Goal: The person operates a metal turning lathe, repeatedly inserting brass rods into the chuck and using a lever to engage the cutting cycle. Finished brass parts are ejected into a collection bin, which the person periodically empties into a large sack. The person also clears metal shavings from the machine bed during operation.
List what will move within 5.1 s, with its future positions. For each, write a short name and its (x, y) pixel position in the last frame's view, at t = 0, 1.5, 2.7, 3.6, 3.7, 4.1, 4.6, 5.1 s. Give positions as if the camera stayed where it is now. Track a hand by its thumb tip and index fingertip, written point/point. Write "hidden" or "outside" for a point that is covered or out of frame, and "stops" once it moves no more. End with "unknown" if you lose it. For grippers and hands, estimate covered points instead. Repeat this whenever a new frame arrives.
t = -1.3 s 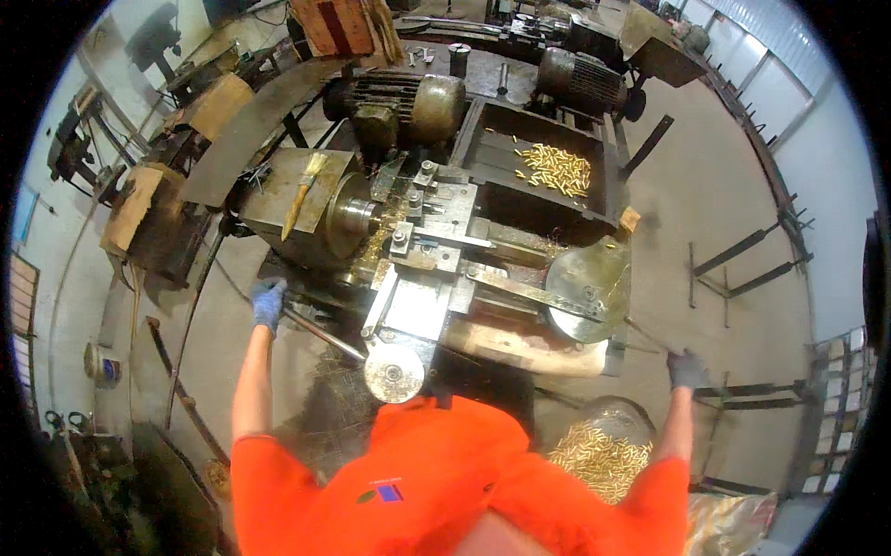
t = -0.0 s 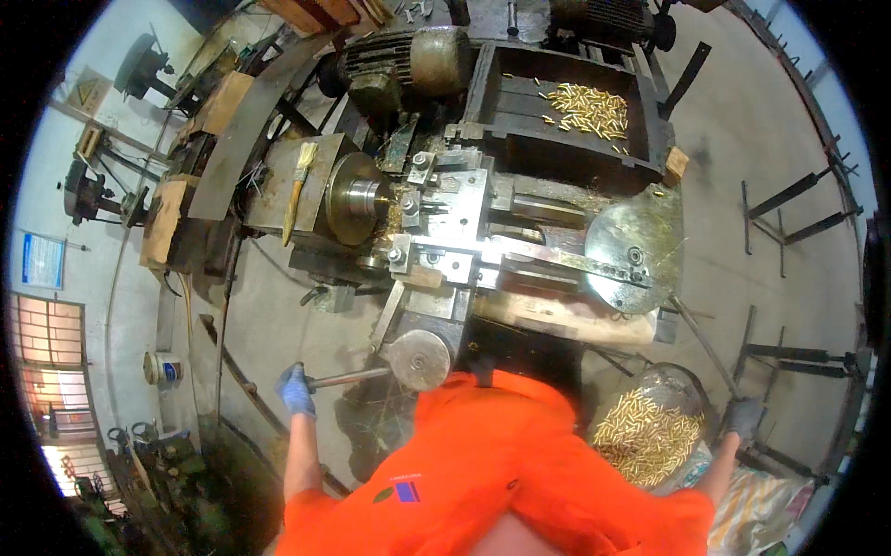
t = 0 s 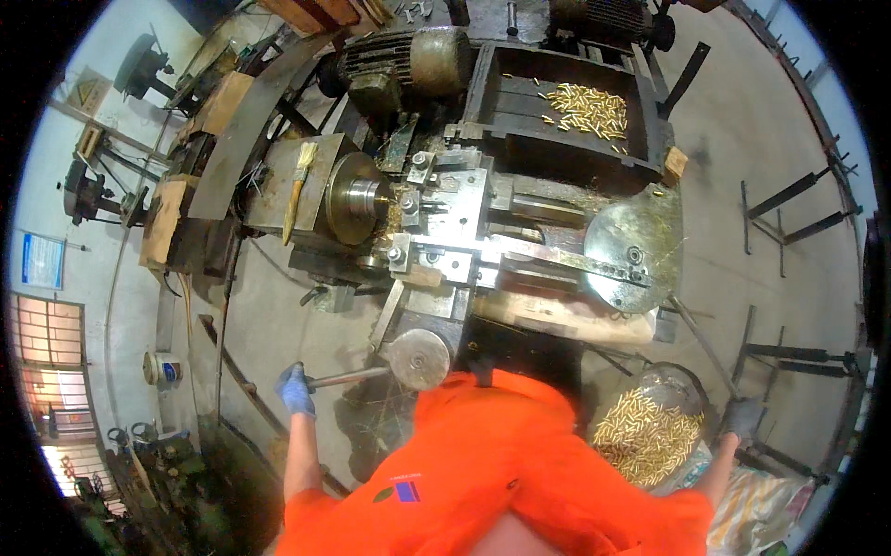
steel feed lever with large disc: (710, 356) (704, 354) (700, 366) (696, 369) (695, 370) (692, 373) (690, 378) (714, 317)
left hand: (298, 364)/(299, 363) (340, 338)/(339, 332) (339, 337)/(338, 330) (340, 338)/(339, 330) (340, 337)/(338, 329) (339, 337)/(336, 330) (339, 336)/(337, 327) (303, 356)/(305, 354)
right hand: (736, 400)/(742, 405) (723, 408)/(729, 414) (714, 422)/(720, 430) (705, 434)/(710, 441) (704, 435)/(709, 441) (696, 439)/(704, 447) (690, 441)/(700, 448) (724, 325)/(735, 319)

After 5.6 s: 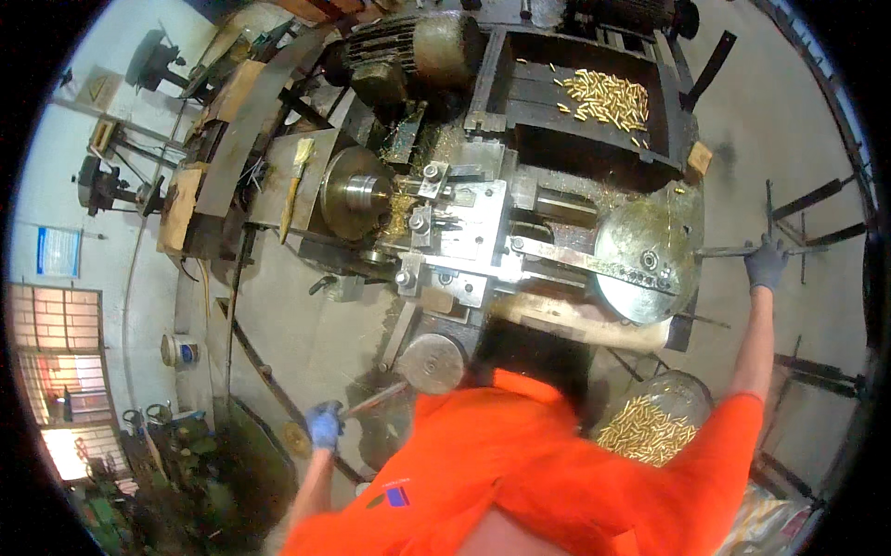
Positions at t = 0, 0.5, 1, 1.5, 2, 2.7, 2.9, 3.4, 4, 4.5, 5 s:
short steel lever with small round hub: (368, 404) (380, 421) (369, 416) (369, 416) (369, 416) (369, 416) (369, 416) (369, 416) (380, 406) stops
steel feed lever with large disc: (741, 252) (746, 304) (722, 346) (707, 351) (710, 350) (711, 354) (721, 361) (724, 361) (716, 368) (714, 368) (711, 374)
steel lathe tool carriage: (461, 239) (455, 248) (444, 240) (451, 214) (473, 197) (482, 214) (497, 209) (512, 206) (484, 222) stops
curly brass shaving strand: (395, 418) (395, 418) (395, 418) (395, 418) (446, 367) (327, 365) hidden hidden hidden hidden hidden
left hand: (333, 401)/(337, 404) (348, 429)/(353, 433) (343, 404)/(345, 404) (502, 282)/(497, 270) (496, 278)/(483, 235) (265, 355)/(269, 354) (314, 407)/(315, 413) (370, 359)/(372, 354) (412, 399)/(398, 398) stops
right hand: (752, 243)/(766, 238) (754, 296)/(760, 309) (730, 352)/(736, 363) (714, 371)/(724, 377) (716, 366)/(725, 375) (715, 368)/(726, 375) (727, 391)/(736, 397) (735, 415)/(741, 429) (724, 426)/(731, 437) (718, 432)/(724, 439) (710, 440)/(718, 451)

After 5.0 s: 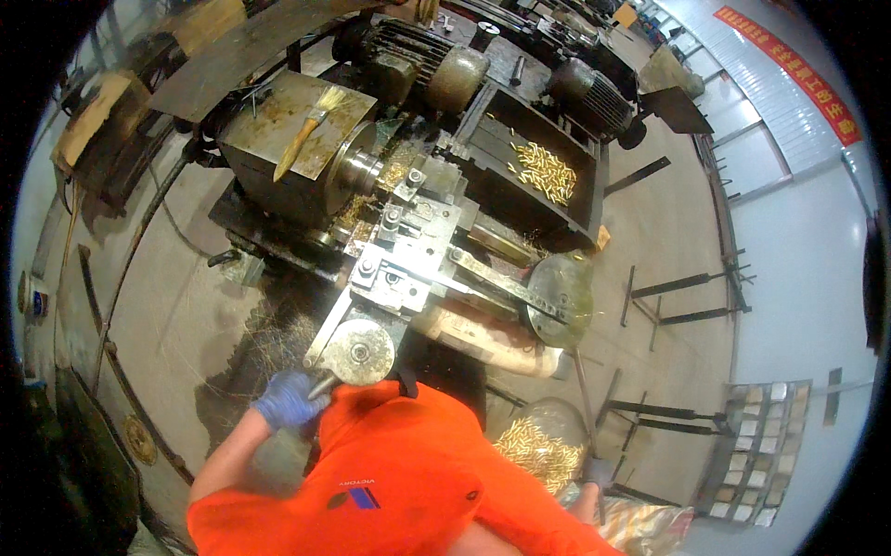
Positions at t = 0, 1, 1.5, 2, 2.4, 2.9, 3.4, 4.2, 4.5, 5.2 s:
short steel lever with small round hub: (297, 403) (288, 404) (286, 404) (287, 289) (281, 291) (297, 296) (305, 300) (299, 290) stops
steel feed lever with large disc: (586, 402) (583, 387) (627, 308) (608, 370) (571, 392) (627, 316) (646, 288) stops
steel lathe tool carriage: (414, 240) (405, 240) (417, 254) (422, 227) (417, 219) (434, 233) stops
small black switch handle: (221, 259) (221, 259) (221, 259) (221, 259) (221, 259) (221, 259) (221, 259) (237, 272) (236, 260) (231, 263)
left hand: (332, 401)/(311, 395) (289, 404)/(286, 408) (216, 393)/(227, 402) (255, 209)/(252, 213) (248, 207)/(241, 211) (259, 218)/(255, 221) (266, 219)/(262, 222) (249, 267)/(242, 269) (235, 265)/(230, 262) (216, 283)/(211, 275)
right hand: (589, 454)/(597, 463) (581, 393)/(591, 398) (627, 306)/(636, 304) (605, 370)/(612, 376) (562, 401)/(569, 411) (613, 314)/(624, 314) (500, 182)/(505, 193) (544, 294)/(547, 293) (477, 205)/(486, 202) (422, 167)/(450, 154)

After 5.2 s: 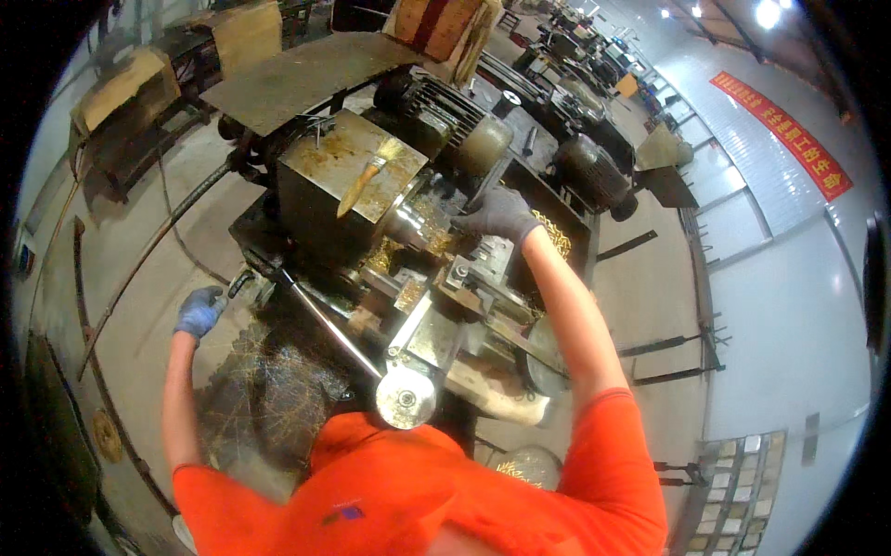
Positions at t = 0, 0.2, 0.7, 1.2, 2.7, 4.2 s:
wooden-handled paintbrush: (368, 175) (368, 175) (368, 175) (368, 175) (372, 189) (447, 173)
long steel bar lever: (146, 253) (146, 253) (146, 253) (147, 265) (175, 312) (175, 312)
left hand: (221, 302)/(215, 292) (207, 313)/(201, 303) (182, 287)/(180, 278) (125, 277)/(124, 292) (357, 217)/(357, 197) (435, 182)/(443, 172)
right hand: (456, 224)/(477, 215) (450, 222)/(473, 215) (477, 227)/(484, 208) (496, 243)/(502, 230) (524, 378)/(531, 370) (519, 414)/(525, 412)

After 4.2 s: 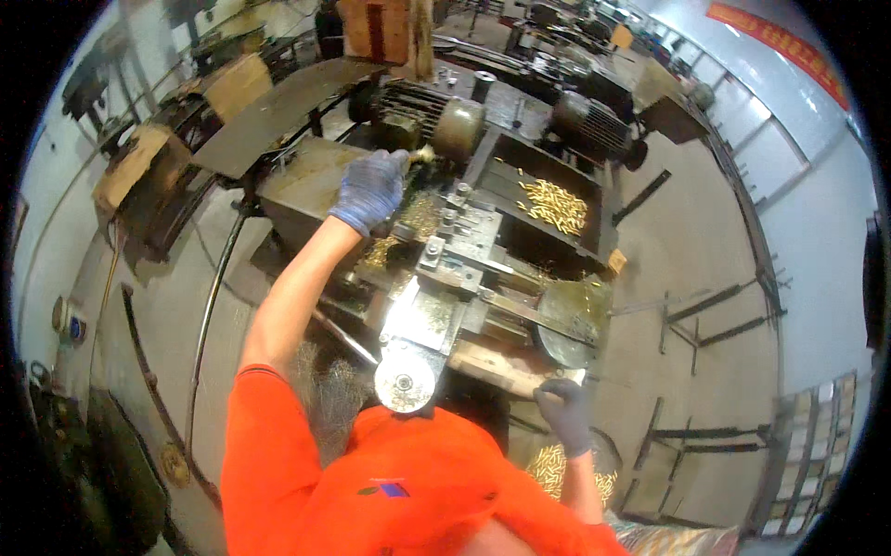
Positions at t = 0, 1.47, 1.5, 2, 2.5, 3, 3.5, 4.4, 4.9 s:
wooden-handled paintbrush: (402, 163) (335, 185) (334, 183) (230, 221) (247, 197) hidden hidden (256, 206) (262, 213)
left hand: (395, 174)/(400, 163) (332, 206)/(315, 180) (330, 206)/(315, 182) (212, 248)/(213, 240) (229, 211)/(232, 207) (220, 188)/(221, 183) (234, 166)/(234, 170) (238, 209)/(243, 213) (238, 224)/(247, 219)
right hand: (537, 392)/(545, 390) (496, 374)/(503, 365) (498, 376)/(505, 367) (506, 373)/(512, 365) (491, 371)/(498, 362) (495, 380)/(505, 373) (495, 379)/(502, 374) (482, 378)/(495, 370) (503, 386)/(514, 380)

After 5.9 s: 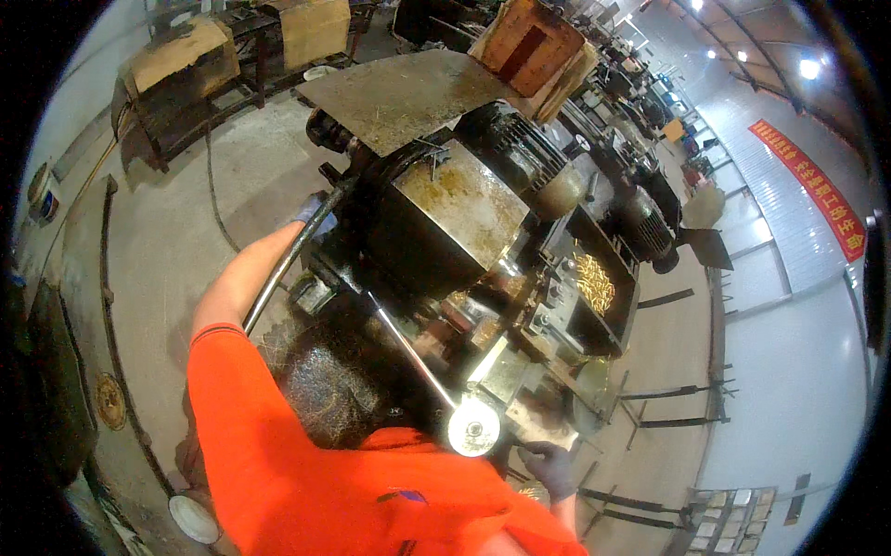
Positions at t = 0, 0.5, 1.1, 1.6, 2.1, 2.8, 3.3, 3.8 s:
wooden-handled paintbrush: hidden hidden hidden (256, 148) (442, 196) (433, 191) (427, 187) (427, 187)
left hand: (334, 203)/(331, 203) (300, 234)/(295, 231) (287, 228)/(288, 227) (225, 199)/(230, 182) (419, 238)/(427, 213) (404, 315)/(398, 301) (412, 326)/(406, 312) (415, 326)/(409, 316)
right hand: (522, 451)/(527, 447) (518, 449)/(526, 442) (522, 451)/(528, 445) (533, 448)/(538, 443) (543, 468)/(545, 464) (535, 500)/(538, 502) (523, 493)/(526, 496) (525, 489)/(528, 493)

